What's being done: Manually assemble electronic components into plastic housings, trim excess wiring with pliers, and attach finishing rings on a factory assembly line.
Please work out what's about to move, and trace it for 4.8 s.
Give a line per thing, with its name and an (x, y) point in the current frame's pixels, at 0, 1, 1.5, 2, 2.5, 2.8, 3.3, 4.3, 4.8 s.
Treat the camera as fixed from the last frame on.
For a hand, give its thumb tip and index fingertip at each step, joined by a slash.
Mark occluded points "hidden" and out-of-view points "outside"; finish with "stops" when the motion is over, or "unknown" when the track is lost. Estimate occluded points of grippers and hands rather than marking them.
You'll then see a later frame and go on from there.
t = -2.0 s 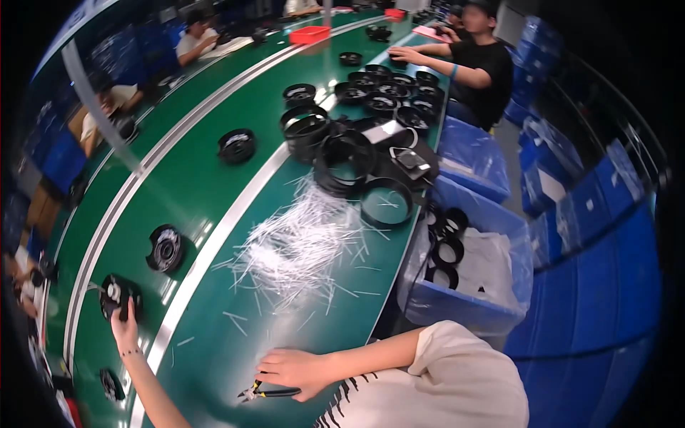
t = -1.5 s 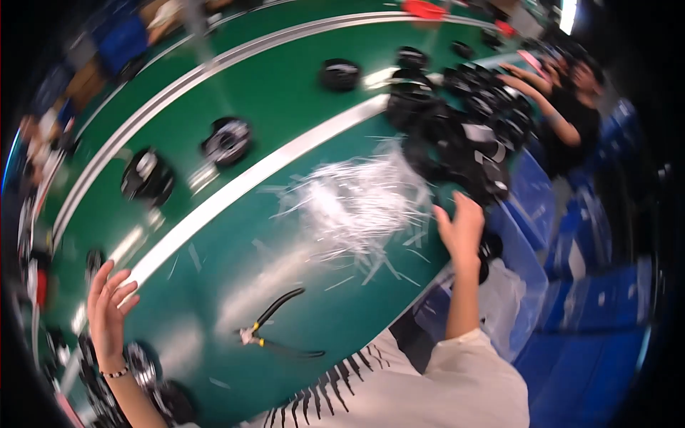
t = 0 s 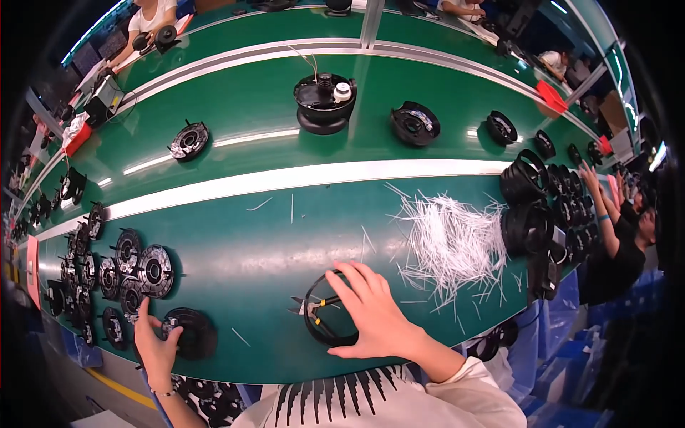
black disc with circuit board: (187, 333) (294, 263) (312, 259) (288, 270) (285, 268) (286, 268) (290, 268) (344, 247) (259, 145)
black plastic ring: (334, 308) (314, 254) (331, 252) (296, 268) (300, 264) (292, 265) (293, 263) (343, 242) (259, 144)
left hand: (178, 336)/(151, 302) (270, 235)/(314, 231) (312, 297)/(319, 239) (259, 229)/(312, 227) (260, 233)/(306, 217) (256, 231)/(303, 214) (263, 240)/(310, 229) (285, 211)/(315, 213) (216, 139)/(229, 135)
right hand: (335, 345)/(327, 274) (305, 287)/(351, 200) (321, 278)/(366, 211) (292, 307)/(336, 213) (291, 303)/(334, 211) (288, 306)/(319, 211) (290, 300)/(324, 209) (322, 286)/(303, 272) (514, 233)/(530, 225)

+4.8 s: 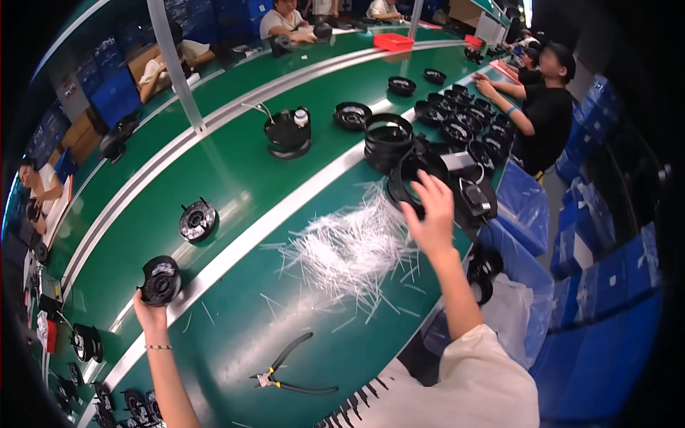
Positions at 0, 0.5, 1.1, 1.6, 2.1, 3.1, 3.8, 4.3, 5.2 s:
black disc with circuit board: (161, 281) (149, 266) stops
black plastic ring: (161, 280) (149, 265) stops
black disc with circuit board: (197, 220) (197, 220) (237, 214) (210, 252) (206, 265) (240, 310) (234, 313) (237, 321) (205, 321)
black plastic ring: (408, 190) (417, 199) (279, 323) (258, 367) (229, 335) (196, 330) (200, 334) (204, 340) (178, 337)
left hand: (139, 288)/(146, 278) (167, 223)/(149, 208) (217, 215)/(210, 208) (179, 279)/(167, 267) (183, 294)/(168, 283) (193, 303)/(217, 288) (198, 304)/(219, 285) (201, 306)/(227, 288) (182, 310)/(204, 289)
right hand: (402, 209)/(411, 190) (421, 211)/(427, 204) (319, 353)/(314, 349) (303, 384)/(250, 347) (272, 355)/(237, 282) (243, 350)/(214, 268) (252, 351)/(203, 287) (261, 352)/(207, 297) (241, 329)/(215, 315)

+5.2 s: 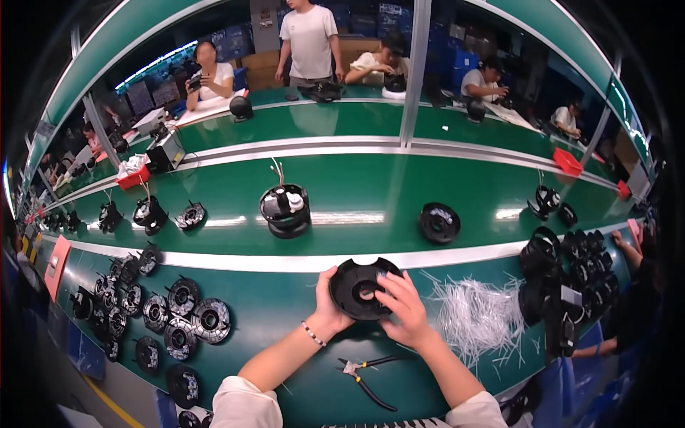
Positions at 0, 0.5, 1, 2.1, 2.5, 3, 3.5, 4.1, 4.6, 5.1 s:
black and yellow cutting pliers: (364, 372) (364, 372) (363, 370) (437, 260) (421, 258) (406, 354) (355, 380) stops
black motor housing with wires: (285, 210) (285, 210) (285, 210) (376, 249) (401, 272) (355, 214) (377, 204) stops
black disc with circuit board: (366, 290) (382, 290) (377, 216) (458, 219) stops
black plastic ring: (366, 288) (382, 287) (377, 216) (458, 219) stops
black disc with circuit board: (190, 216) (190, 216) (190, 216) (190, 216) (190, 216) (190, 216) (190, 216) (275, 213) (295, 233) (294, 231)
black plastic ring: hidden hidden hidden hidden hidden (531, 300) (531, 300) (536, 296) (520, 284) (361, 349)
left hand: (335, 267)/(368, 265) (355, 263)/(380, 268) (350, 201)/(355, 208) (349, 267)/(357, 251) (364, 284)/(370, 266) (338, 229)/(345, 221) (291, 187)/(289, 195) (258, 204)/(256, 199) (284, 229)/(287, 219) (294, 235)/(292, 219)
right hand: (378, 314)/(379, 291) (404, 304)/(398, 294) (384, 404)/(382, 364) (442, 296)/(451, 254) (432, 287)/(434, 250) (419, 373)/(414, 341) (408, 379)/(416, 356) (529, 306)/(537, 299) (508, 310)/(508, 309) (361, 385)/(363, 336)

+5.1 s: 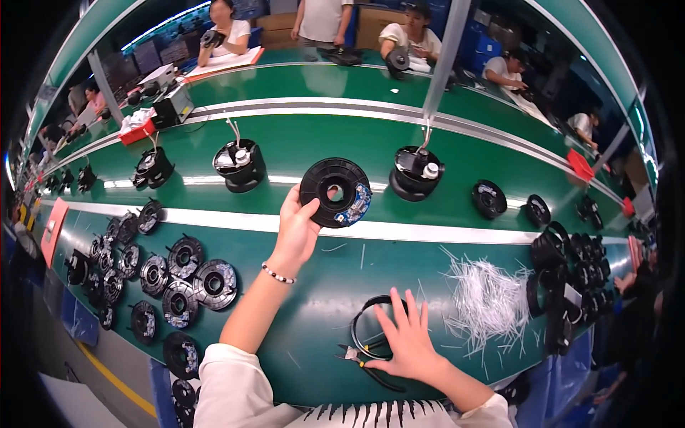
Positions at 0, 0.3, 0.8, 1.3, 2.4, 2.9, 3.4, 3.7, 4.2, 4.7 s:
black and yellow cutting pliers: (365, 357) (365, 357) (365, 357) (365, 357) (365, 357) (367, 357) (410, 317) (452, 241) (442, 220) (454, 287)
black motor housing with wires: (239, 165) (239, 165) (239, 165) (239, 165) (239, 165) (320, 167) (323, 162) (381, 187) (413, 218) (384, 191)
black disc with circuit board: (335, 193) (356, 208) (397, 252) (391, 262) (396, 242) (499, 202) stops
black plastic ring: (380, 327) (379, 327) (404, 251) (393, 259) (398, 242) (499, 202) stops
left hand: (317, 198)/(316, 181) (338, 215)/(336, 190) (387, 282)/(392, 239) (361, 235)/(390, 234) (377, 219)/(393, 218) (341, 163)/(354, 179) (327, 171)/(334, 174) (356, 211)/(365, 201) (376, 239)/(386, 222) (362, 214)/(368, 199)
right hand: (371, 363)/(379, 312) (373, 363)/(383, 298) (385, 278)/(433, 229) (371, 294)/(422, 230) (380, 283)/(430, 239) (389, 396)/(390, 347) (415, 357)/(423, 315) (454, 286)/(475, 240) (456, 260)/(462, 219) (460, 328)/(470, 284)

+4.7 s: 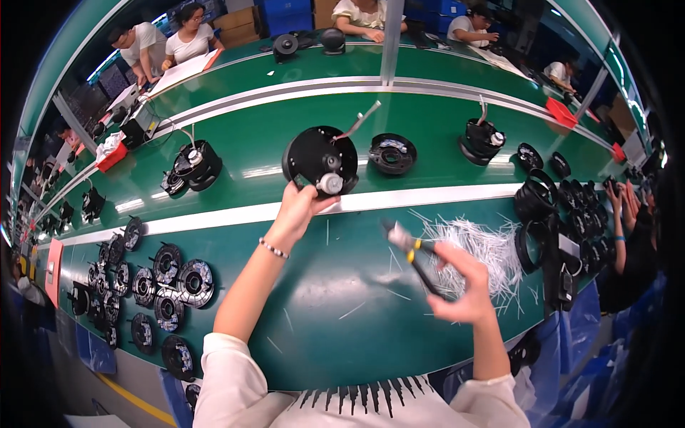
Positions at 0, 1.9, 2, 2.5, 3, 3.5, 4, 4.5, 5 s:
black and yellow cutting pliers: (417, 253) (342, 337) (340, 339) (398, 262) (384, 182) (391, 294) (333, 346) stops
black motor housing with wires: (320, 163) (441, 135) stops
black motor housing with wires: (197, 164) (298, 144) (304, 148) (321, 176) (339, 193) (320, 156) (360, 135) stops
black disc with circuit board: (174, 182) (174, 182) (174, 182) (174, 182) (174, 182) (174, 182) (174, 182) (278, 167) (318, 168)
black plastic ring: hidden hidden hidden (528, 247) (528, 247) (528, 247) (528, 247) (534, 245) (383, 290)
left hand: (317, 190)/(323, 174) (271, 170)/(280, 160) (285, 175)/(292, 163) (316, 204)/(310, 179) (331, 219)/(330, 193) (320, 178)/(327, 168) (320, 142)/(319, 154) (265, 159)/(257, 134) (305, 182)/(298, 169)
right hand: (434, 296)/(437, 247) (368, 375)/(353, 325) (364, 374)/(348, 326) (415, 284)/(405, 251) (408, 205)/(395, 171) (405, 309)/(395, 281) (356, 355)/(355, 329) (521, 254)/(529, 252) (378, 331)/(381, 330)

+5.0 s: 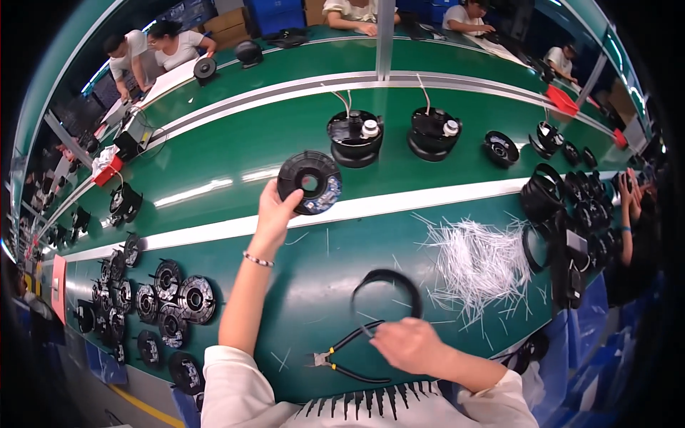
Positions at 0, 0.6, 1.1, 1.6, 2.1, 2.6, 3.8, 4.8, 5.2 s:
black disc with circuit board: (309, 183) (318, 203) (332, 238) (330, 244) (315, 237) (333, 239) (342, 163) stops
black plastic ring: (386, 303) (371, 284) (340, 235) (334, 242) (317, 236) (337, 235) (342, 163) stops
black disc with circuit board: (196, 299) (196, 299) (196, 299) (196, 299) (196, 299) (196, 299) hidden (257, 288) (296, 273)
black plastic ring: (536, 247) (536, 247) (536, 247) (536, 247) (536, 247) (536, 247) (526, 244) (341, 299) (343, 258)
left hand: (300, 189)/(292, 176) (327, 217)/(316, 196) (305, 205)/(356, 211) (307, 211)/(352, 210) (311, 225)/(341, 202) (305, 203)/(343, 202) (216, 201)/(220, 190) (253, 297)/(235, 275) (284, 257)/(282, 251)
right hand: (384, 340)/(387, 339) (374, 319)/(410, 240) (341, 275)/(387, 191) (334, 283)/(364, 199) (318, 274)/(362, 197) (367, 257)/(360, 241) (516, 238)/(525, 234) (365, 328)/(331, 274) (344, 301)/(364, 218)

